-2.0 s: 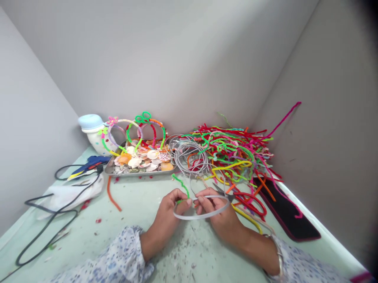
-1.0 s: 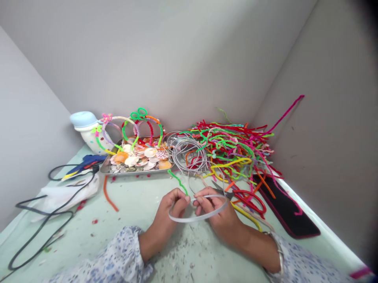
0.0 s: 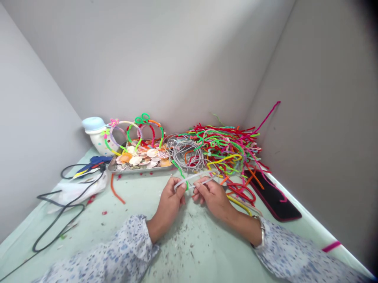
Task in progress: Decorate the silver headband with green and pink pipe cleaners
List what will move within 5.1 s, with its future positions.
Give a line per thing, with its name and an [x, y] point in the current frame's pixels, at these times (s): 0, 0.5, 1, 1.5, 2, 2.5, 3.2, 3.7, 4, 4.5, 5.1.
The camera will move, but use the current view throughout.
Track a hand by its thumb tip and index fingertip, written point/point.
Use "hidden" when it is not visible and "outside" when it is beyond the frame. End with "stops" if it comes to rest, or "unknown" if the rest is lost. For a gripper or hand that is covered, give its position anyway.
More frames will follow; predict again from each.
silver headband: [193, 176] [197, 186] [202, 187] [203, 192] [203, 197] [184, 163] [184, 163] [184, 168] [184, 170] [185, 178] [178, 174]
green pipe cleaner: [182, 173] [183, 175] [183, 172] [184, 173] [185, 175] [193, 186] [196, 196] [197, 209] [198, 210] [198, 214] [196, 210]
left hand: [187, 183]/[185, 188] [190, 189]/[191, 189] [190, 190]/[192, 188] [192, 191]/[193, 190] [192, 192]/[192, 189] [197, 198]/[200, 200] [196, 204]/[197, 208] [197, 205]/[196, 213] [197, 207]/[195, 213] [196, 207]/[194, 214] [189, 199]/[186, 211]
right hand: [196, 181]/[195, 187] [198, 183]/[195, 189] [198, 183]/[197, 188] [199, 183]/[198, 189] [199, 183]/[197, 191] [202, 190]/[200, 194] [203, 198]/[200, 200] [202, 198]/[199, 200] [202, 199]/[199, 202] [201, 201]/[198, 198] [200, 199]/[194, 207]

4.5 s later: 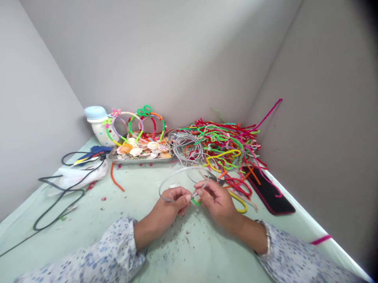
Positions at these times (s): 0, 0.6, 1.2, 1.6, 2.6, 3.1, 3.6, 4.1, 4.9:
silver headband: [184, 168] [177, 164] [175, 160] [185, 162] [188, 169] [189, 167] [190, 168] [195, 173] [198, 172]
green pipe cleaner: [196, 203] [193, 199] [198, 204] [199, 210] [202, 212] [201, 211] [199, 214] [198, 212] [191, 209]
left hand: [194, 196]/[192, 202] [187, 188]/[184, 199] [186, 189]/[184, 200] [193, 196]/[191, 202] [192, 196]/[191, 205] [193, 196]/[191, 203] [191, 201]/[189, 204] [192, 202]/[191, 204] [186, 198]/[186, 198]
right hand: [199, 190]/[196, 188] [198, 188]/[192, 197] [197, 189]/[190, 193] [198, 188]/[197, 194] [199, 186]/[195, 192] [198, 186]/[196, 192] [197, 188]/[197, 189] [198, 188]/[193, 187] [195, 187]/[196, 199]

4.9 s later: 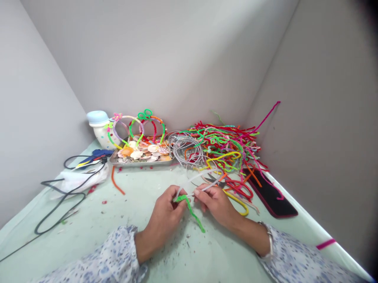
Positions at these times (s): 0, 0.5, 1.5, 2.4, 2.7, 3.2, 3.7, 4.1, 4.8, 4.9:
silver headband: [198, 175] [197, 174] [198, 194] [206, 226] [206, 229] [204, 232] [201, 232] [203, 231] [201, 231] [198, 233]
green pipe cleaner: [191, 211] [191, 211] [200, 207] [198, 199] [198, 199] [193, 192] [191, 189] [193, 191] [193, 185] [192, 186]

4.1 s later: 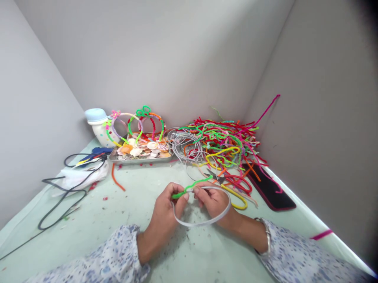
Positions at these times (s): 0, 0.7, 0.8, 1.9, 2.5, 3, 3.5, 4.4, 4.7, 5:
silver headband: [202, 224] [199, 225] [197, 226] [200, 192] [195, 190] [197, 197] [202, 209] [201, 211] [199, 211] [197, 211]
green pipe cleaner: [191, 186] [192, 180] [190, 181] [193, 179] [193, 179] [192, 188] [190, 186] [192, 187] [192, 190] [193, 192]
left hand: [188, 194]/[184, 196] [185, 192]/[183, 200] [184, 192]/[181, 200] [187, 193]/[190, 190] [186, 190]/[189, 189] [187, 191]/[191, 192] [187, 190]/[188, 189] [187, 192]/[190, 194] [188, 192]/[189, 195] [188, 192]/[188, 196]
right hand: [195, 187]/[194, 194] [195, 190]/[194, 198] [195, 191]/[194, 200] [196, 187]/[199, 200] [197, 185]/[199, 200] [197, 185]/[199, 199] [197, 182]/[200, 195] stops

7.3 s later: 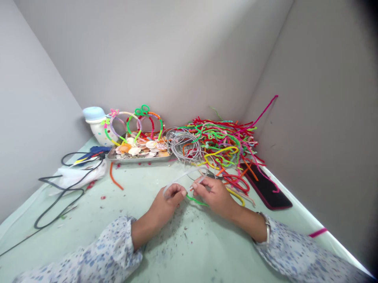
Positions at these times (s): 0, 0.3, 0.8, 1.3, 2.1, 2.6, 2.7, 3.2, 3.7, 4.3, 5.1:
silver headband: [186, 174] [188, 173] [188, 168] [189, 172] [188, 177] [189, 173] [189, 173] [192, 188] [191, 189] [192, 195] [194, 197]
green pipe cleaner: [196, 200] [197, 201] [196, 201] [199, 203] [199, 205] [199, 201] [200, 201] [200, 205] [200, 197] [189, 190] [188, 188]
left hand: [187, 192]/[186, 198] [189, 191]/[187, 199] [188, 190]/[184, 202] [189, 191]/[183, 204] [188, 189]/[186, 204] [189, 190]/[183, 207] [189, 190]/[183, 207] [187, 197]/[187, 199] [188, 195]/[184, 197] stops

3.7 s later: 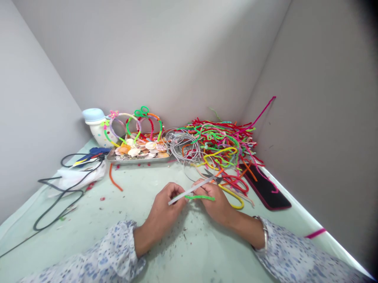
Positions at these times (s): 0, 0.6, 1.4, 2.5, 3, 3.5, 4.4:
silver headband: [191, 189] [192, 196] [194, 198] [192, 198] [191, 203] [192, 204] [187, 206]
green pipe cleaner: [199, 197] [188, 191] [188, 189] [188, 181] [188, 184] [187, 181] [186, 186]
left hand: [188, 196]/[184, 198] [189, 196]/[184, 199] [189, 196]/[184, 197] [186, 195]/[183, 199] [184, 196]/[181, 203] [185, 191]/[181, 202] [183, 194]/[180, 205]
right hand: [195, 187]/[196, 198] [195, 189]/[195, 201] [195, 187]/[196, 199] [195, 189]/[198, 201] [194, 192]/[193, 201] [195, 189]/[196, 202] [193, 195]/[191, 202]

